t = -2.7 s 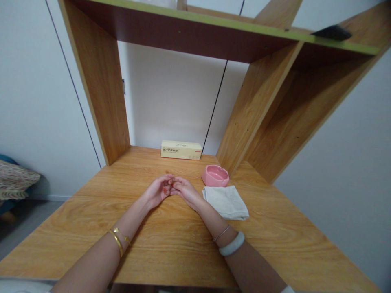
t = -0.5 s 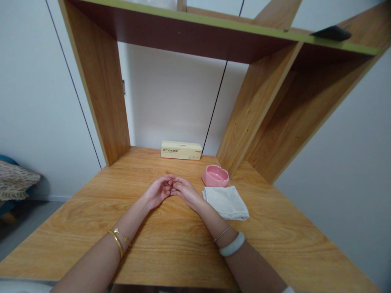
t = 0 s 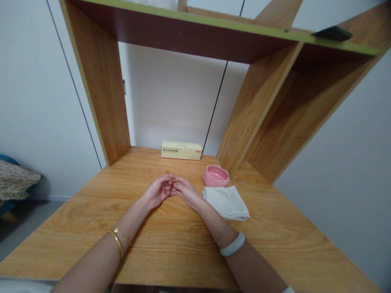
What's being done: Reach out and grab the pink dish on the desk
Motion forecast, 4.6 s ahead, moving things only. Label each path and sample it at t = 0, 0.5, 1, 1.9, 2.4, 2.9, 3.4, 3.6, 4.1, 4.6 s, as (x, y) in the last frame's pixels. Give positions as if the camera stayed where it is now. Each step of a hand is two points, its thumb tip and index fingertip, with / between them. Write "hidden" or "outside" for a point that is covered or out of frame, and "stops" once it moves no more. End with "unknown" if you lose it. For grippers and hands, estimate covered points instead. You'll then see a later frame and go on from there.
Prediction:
left hand: (173, 180)/(174, 178) (173, 179)/(173, 178) (173, 179)/(173, 178) (173, 180)/(174, 178) (173, 180)/(174, 178) (173, 180)/(174, 178) (173, 181)/(174, 178) (174, 181)/(175, 178) (184, 200)/(185, 202) (188, 212)/(191, 217)
right hand: (171, 185)/(169, 183) (171, 184)/(169, 183) (171, 184)/(169, 183) (171, 185)/(169, 183) (171, 185)/(170, 183) (171, 184)/(169, 183) (171, 184)/(169, 183) (171, 185)/(168, 182) (216, 167)/(218, 163) unknown

